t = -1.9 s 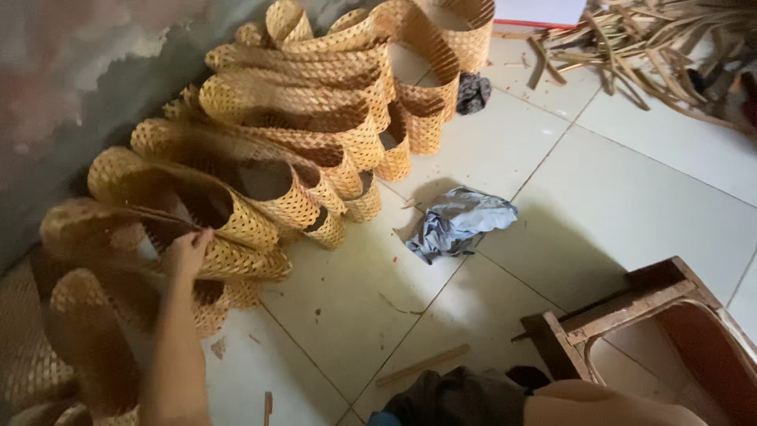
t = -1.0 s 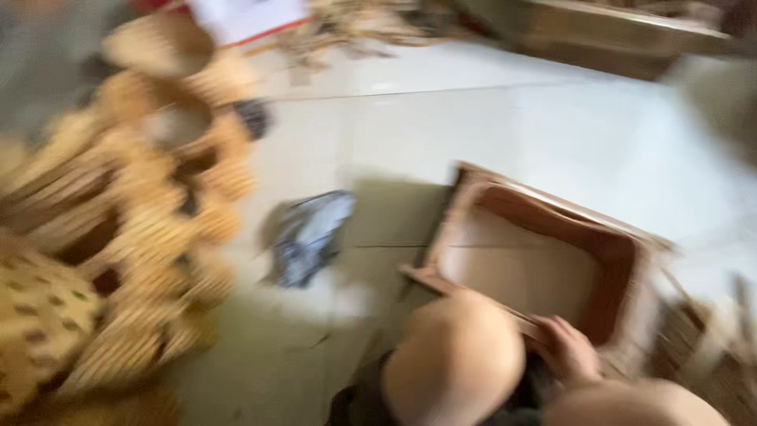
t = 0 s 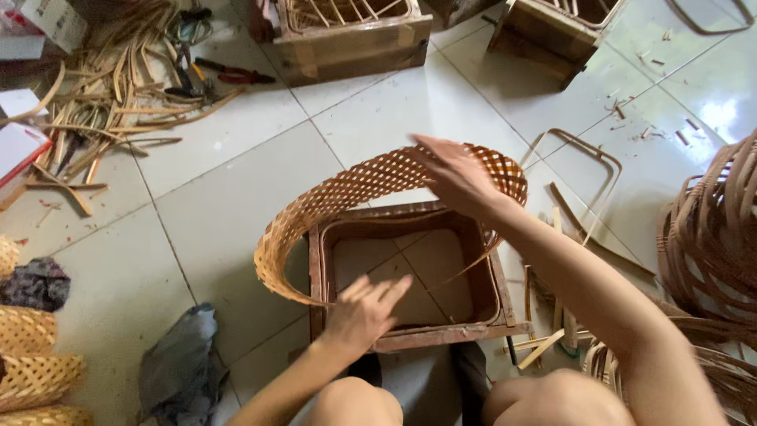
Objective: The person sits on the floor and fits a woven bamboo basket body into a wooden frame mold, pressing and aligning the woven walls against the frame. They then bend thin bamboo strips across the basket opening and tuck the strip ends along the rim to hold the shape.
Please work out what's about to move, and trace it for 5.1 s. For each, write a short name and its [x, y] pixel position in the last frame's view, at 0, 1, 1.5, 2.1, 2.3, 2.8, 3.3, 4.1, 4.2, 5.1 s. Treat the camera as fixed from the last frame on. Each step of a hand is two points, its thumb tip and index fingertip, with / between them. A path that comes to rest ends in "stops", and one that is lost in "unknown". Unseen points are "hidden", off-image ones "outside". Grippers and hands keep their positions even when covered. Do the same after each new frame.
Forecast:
woven bamboo basket body: [390, 219] [392, 252] [393, 255] [351, 267] [381, 278] [417, 283] [407, 285] [407, 279] [407, 277] [401, 289]
left hand: [393, 323]/[403, 279] [373, 236]/[375, 220] [378, 235]/[382, 221] [171, 288]/[188, 255] [236, 304]/[242, 276] [336, 305]/[323, 277] [346, 277]/[323, 278] [388, 277]/[388, 270] [388, 277]/[389, 269] [407, 301]/[408, 283]
right hand: [424, 182]/[413, 147] [407, 249]/[416, 235] [407, 243]/[407, 231] [386, 263]/[375, 252] [414, 271]/[402, 259] [443, 278]/[423, 265] [405, 280]/[406, 280] [440, 268]/[428, 245] [478, 267]/[482, 238] [476, 278]/[476, 261]

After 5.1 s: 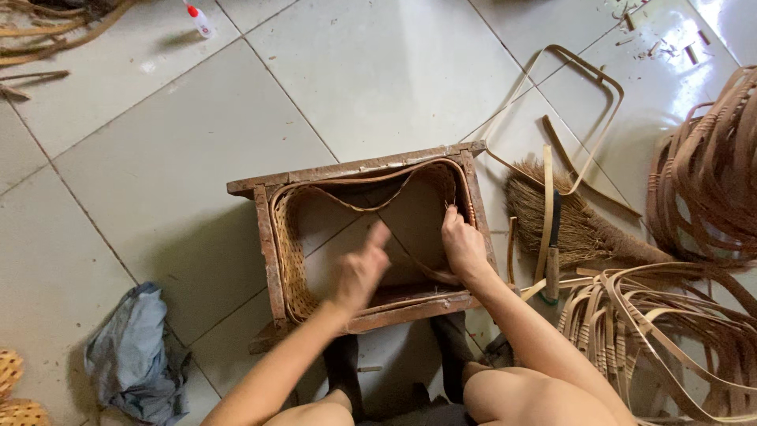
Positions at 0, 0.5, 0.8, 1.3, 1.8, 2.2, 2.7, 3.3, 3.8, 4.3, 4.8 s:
left hand: [380, 258]/[380, 238] [285, 198]/[272, 159] [350, 248]/[346, 210] [406, 339]/[405, 287] [380, 210]/[375, 206] [376, 214]/[370, 202] [393, 333]/[393, 289] [382, 217]/[371, 159] [388, 200]/[373, 160] [380, 196]/[373, 164] [377, 191]/[371, 168]
right hand: [455, 226]/[455, 208] [449, 187]/[436, 162] [446, 178]/[453, 134] [454, 183]/[453, 138] [452, 186]/[457, 137] [447, 182]/[446, 146] [381, 289]/[373, 290] [394, 222]/[393, 219] [397, 183]/[388, 174] [360, 227]/[357, 225] [345, 192]/[343, 200]

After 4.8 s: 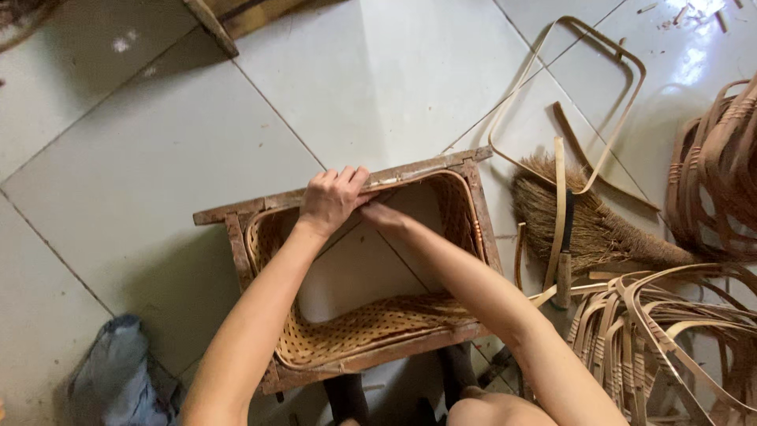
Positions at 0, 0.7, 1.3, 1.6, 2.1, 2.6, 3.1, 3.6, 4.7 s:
pale rectangular bamboo hoop: [567, 105] [573, 108] [730, 153] [398, 216] [377, 259] [373, 249] [369, 252] [370, 258] [368, 250]
left hand: [369, 197]/[360, 172] [367, 235]/[354, 198] [409, 249]/[409, 214] [419, 289]/[434, 282] [411, 315]/[416, 309] [392, 302]/[395, 295] [365, 241]/[364, 219] [351, 228]/[357, 212] [317, 306]/[314, 305]
right hand: [333, 201]/[331, 208] [516, 157]/[523, 143] [727, 263]/[703, 255] [594, 205]/[591, 174] [409, 190]/[406, 185] [445, 177]/[454, 177] [465, 193]/[449, 179] [452, 238]/[449, 208] [386, 300]/[375, 288]

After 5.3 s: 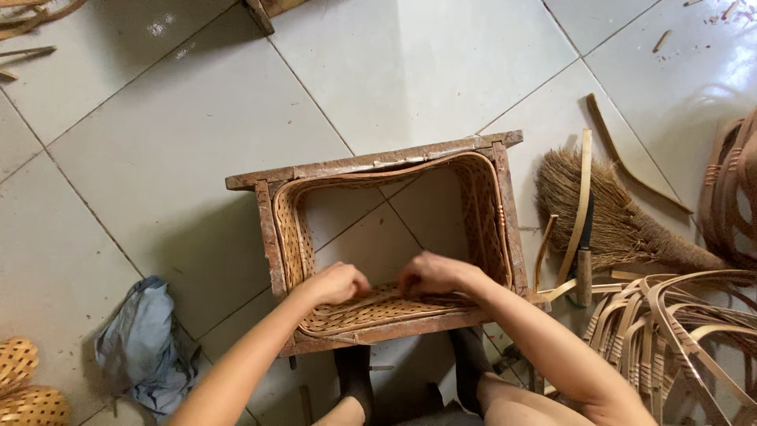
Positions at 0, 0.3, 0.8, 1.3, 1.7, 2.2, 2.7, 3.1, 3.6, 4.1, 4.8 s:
knife with dark blade and wooden handle: [584, 248] [584, 248] [584, 248] [598, 270] [603, 279] [601, 243] [515, 278] [396, 364] [392, 370] [419, 360] [477, 369]
left hand: [342, 291]/[361, 294] [365, 290]/[385, 288] [370, 180]/[377, 167] [394, 309]/[399, 297] [359, 338]/[366, 326] [319, 341]/[318, 328] [315, 346]/[317, 319] [319, 337]/[323, 313] [318, 333]/[321, 313] [324, 344]/[323, 314] [374, 318]/[377, 309]
right hand: [406, 290]/[400, 288] [417, 292]/[405, 293] [406, 173]/[404, 165] [507, 215]/[504, 196] [582, 278]/[590, 268] [580, 211]/[594, 204] [499, 251]/[489, 248] [351, 329]/[342, 308] [353, 337]/[339, 306] [376, 332]/[361, 301] [412, 335]/[393, 303]

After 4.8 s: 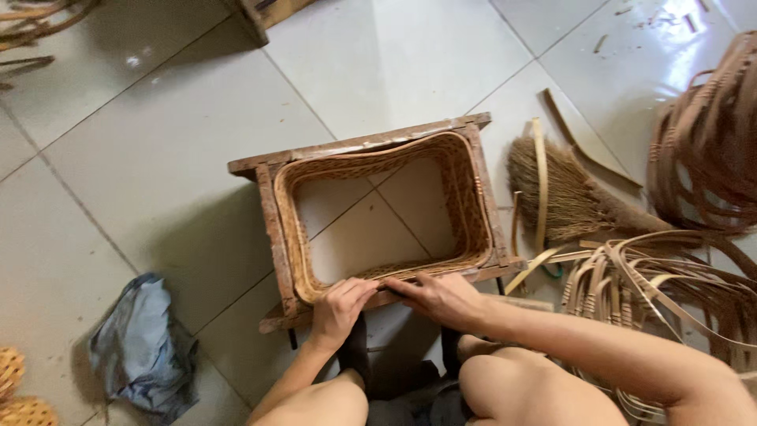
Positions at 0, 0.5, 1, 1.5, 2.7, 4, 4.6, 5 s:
knife with dark blade and wooden handle: [467, 297] [571, 274] [573, 274] [575, 295] [568, 304] [524, 275] [502, 247] [502, 247]
thin bamboo rim hoop: [684, 296] [684, 296] [684, 296] [684, 296] [684, 296] [684, 296] [744, 331] outside
left hand: [370, 290]/[372, 282] [406, 293]/[408, 276] [410, 285]/[412, 277] [410, 285]/[412, 278] [409, 286]/[413, 277] [401, 315]/[412, 286] [380, 311]/[393, 285] [402, 307]/[408, 267]
right hand: [406, 305]/[387, 276] [486, 275]/[470, 255] [490, 281]/[473, 263] [514, 283]/[488, 256] [508, 257]/[510, 269] [510, 230]/[516, 226] [654, 372]/[676, 362] [688, 364]/[708, 370]

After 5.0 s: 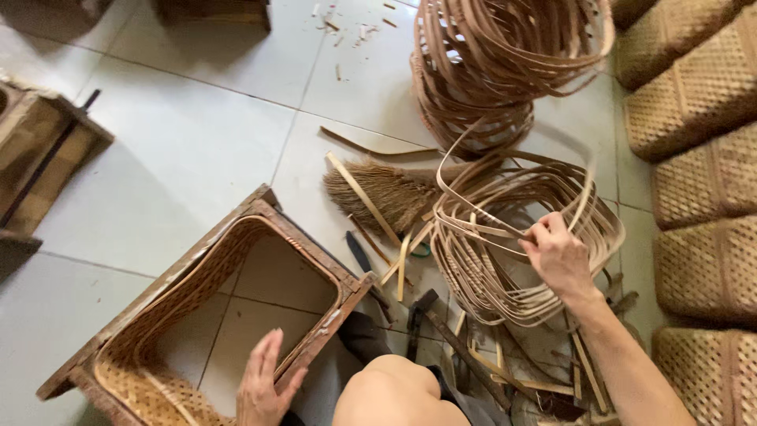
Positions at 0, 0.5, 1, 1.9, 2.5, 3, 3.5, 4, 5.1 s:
thin bamboo rim hoop: [517, 183] [252, 183] [237, 274] [218, 289] [219, 299] [216, 299] [225, 304] stops
left hand: [299, 366]/[276, 331] [219, 307]/[182, 290] [154, 400]/[141, 384] [248, 413]/[211, 407] [253, 422]/[221, 417] outside/[223, 423] [254, 423]/[220, 420] [254, 422]/[221, 418] [252, 388]/[219, 388]
right hand: [519, 245]/[531, 239] [296, 317]/[279, 311] [287, 355]/[244, 359] [265, 367]/[249, 375] [269, 208]/[279, 205] [270, 191]/[274, 195] [298, 231]/[305, 215] [357, 287]/[334, 279] [335, 298]/[331, 273]

